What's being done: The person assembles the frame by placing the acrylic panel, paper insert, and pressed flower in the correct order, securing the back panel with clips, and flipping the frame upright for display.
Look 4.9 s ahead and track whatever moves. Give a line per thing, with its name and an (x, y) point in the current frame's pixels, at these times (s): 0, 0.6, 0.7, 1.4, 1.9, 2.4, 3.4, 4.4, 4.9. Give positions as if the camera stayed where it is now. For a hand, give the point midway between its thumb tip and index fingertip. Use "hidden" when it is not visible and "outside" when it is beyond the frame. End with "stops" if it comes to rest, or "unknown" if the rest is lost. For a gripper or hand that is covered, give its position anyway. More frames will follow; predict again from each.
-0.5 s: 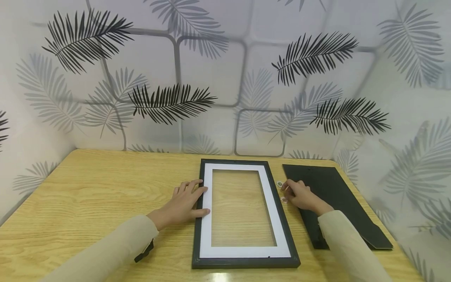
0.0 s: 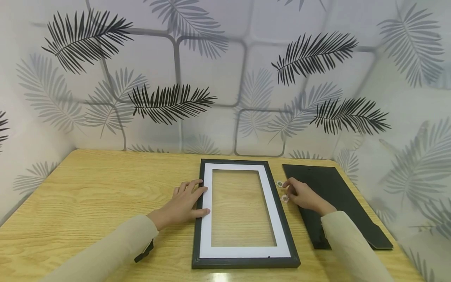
pale pink pressed flower: (285, 198) (285, 198) (285, 198) (286, 193) (272, 186) (252, 185) (225, 183) (222, 185) (222, 185)
right hand: (283, 187) (282, 185) (281, 185) (282, 180) (267, 175) (248, 174) (225, 172) (226, 169) (239, 170)

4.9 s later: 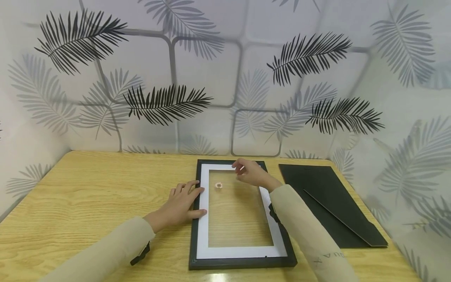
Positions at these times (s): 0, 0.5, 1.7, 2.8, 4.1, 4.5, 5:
right hand: (236, 170) (255, 169) (274, 174) stops

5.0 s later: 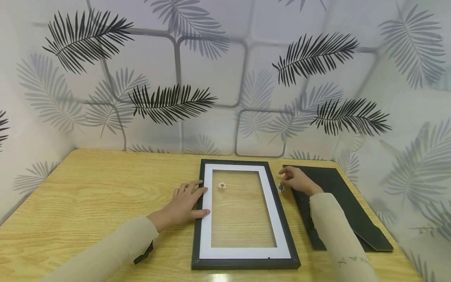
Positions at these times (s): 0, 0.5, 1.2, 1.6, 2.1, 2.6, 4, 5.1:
dark-centered pressed flower: (281, 187) (281, 181) (260, 180) (250, 185) (246, 187) stops
right hand: (278, 174) (277, 169) (257, 170) (246, 174) (243, 175) (245, 175) (284, 179) (327, 192)

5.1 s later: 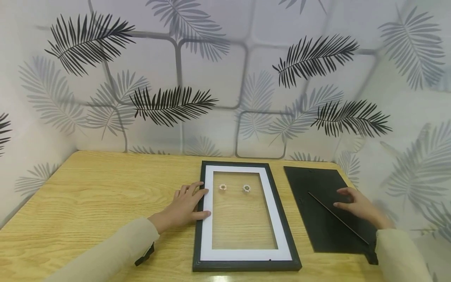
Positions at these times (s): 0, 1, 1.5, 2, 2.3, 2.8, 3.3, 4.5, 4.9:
right hand: (328, 194) (331, 201) (334, 203) (336, 202) (336, 202) (338, 200) stops

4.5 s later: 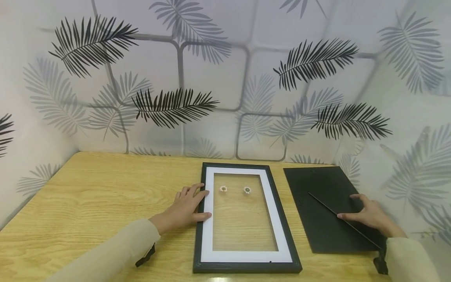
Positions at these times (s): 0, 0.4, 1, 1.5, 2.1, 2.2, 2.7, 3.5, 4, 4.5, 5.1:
black back panel with stand: (331, 206) (331, 205) (331, 205) (330, 203) (322, 194) (319, 195) (300, 197) (270, 206) (255, 210) (248, 213) (247, 218)
right hand: (338, 201) (337, 200) (337, 198) (337, 196) (328, 189) (325, 189) (307, 189) (282, 194) (270, 198) (264, 203) (262, 206)

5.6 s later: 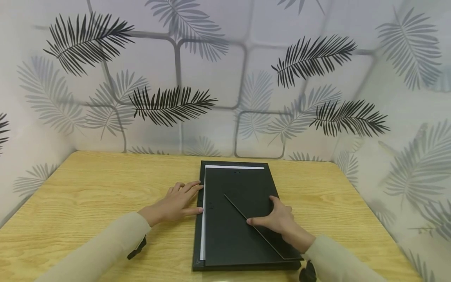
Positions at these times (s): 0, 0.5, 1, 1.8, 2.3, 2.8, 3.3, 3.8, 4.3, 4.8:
right hand: (259, 203) (257, 203) (257, 202) (257, 198) (256, 199) (254, 201) (254, 202) (259, 197) (265, 196) (268, 202)

